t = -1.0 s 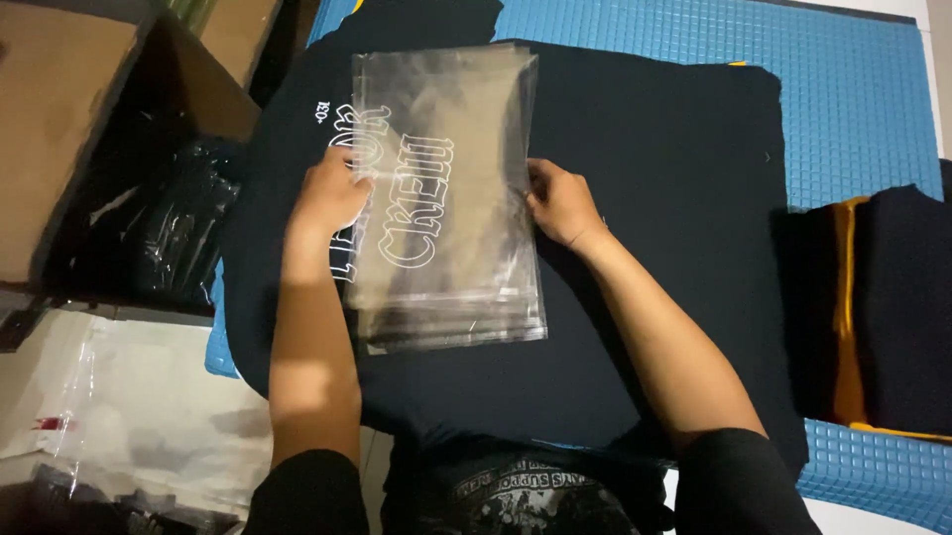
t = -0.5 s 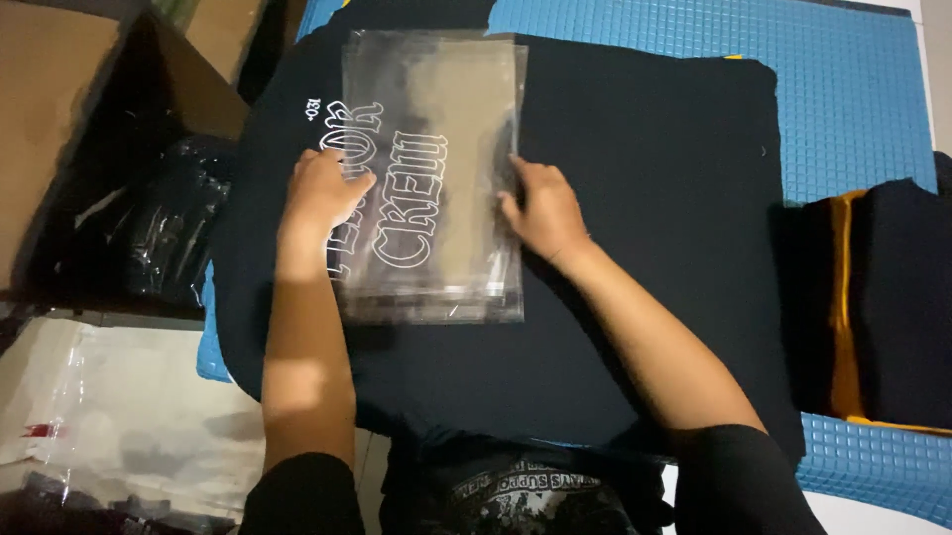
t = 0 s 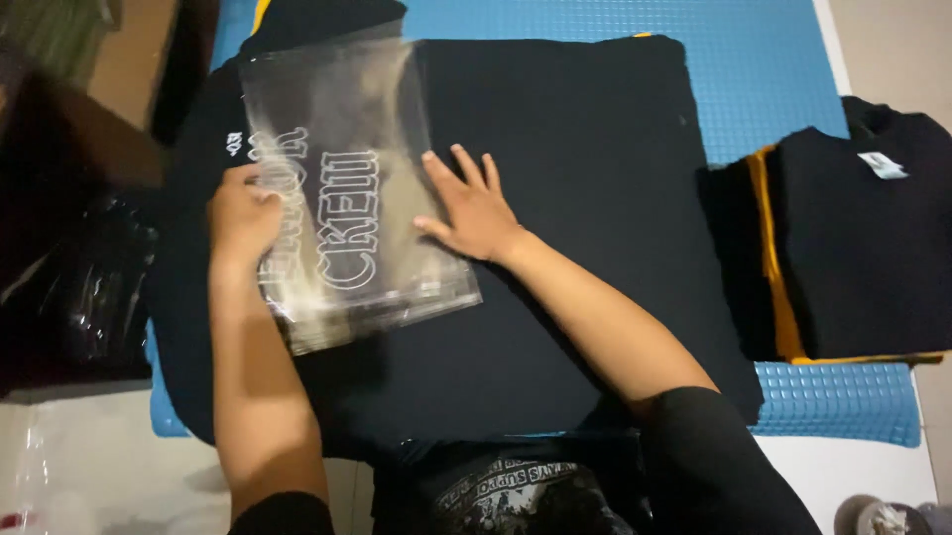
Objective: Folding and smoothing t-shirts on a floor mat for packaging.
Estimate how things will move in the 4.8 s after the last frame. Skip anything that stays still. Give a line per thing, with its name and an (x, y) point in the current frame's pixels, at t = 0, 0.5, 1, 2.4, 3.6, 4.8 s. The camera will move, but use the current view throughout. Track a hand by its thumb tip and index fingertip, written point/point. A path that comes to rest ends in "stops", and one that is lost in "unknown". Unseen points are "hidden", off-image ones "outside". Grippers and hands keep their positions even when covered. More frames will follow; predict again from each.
stack of clear plastic bags: (359, 190) (328, 177) (348, 177) stops
left hand: (270, 197)/(257, 172) (250, 192)/(235, 162) (434, 221)/(432, 185) (546, 302)/(517, 237) (658, 388)/(639, 382) (732, 368)/(747, 367)
right hand: (415, 222)/(427, 162) (469, 211)/(483, 158) (659, 309)/(676, 275) (757, 347)/(739, 338) (597, 264)/(610, 215) (929, 333)/(931, 314)

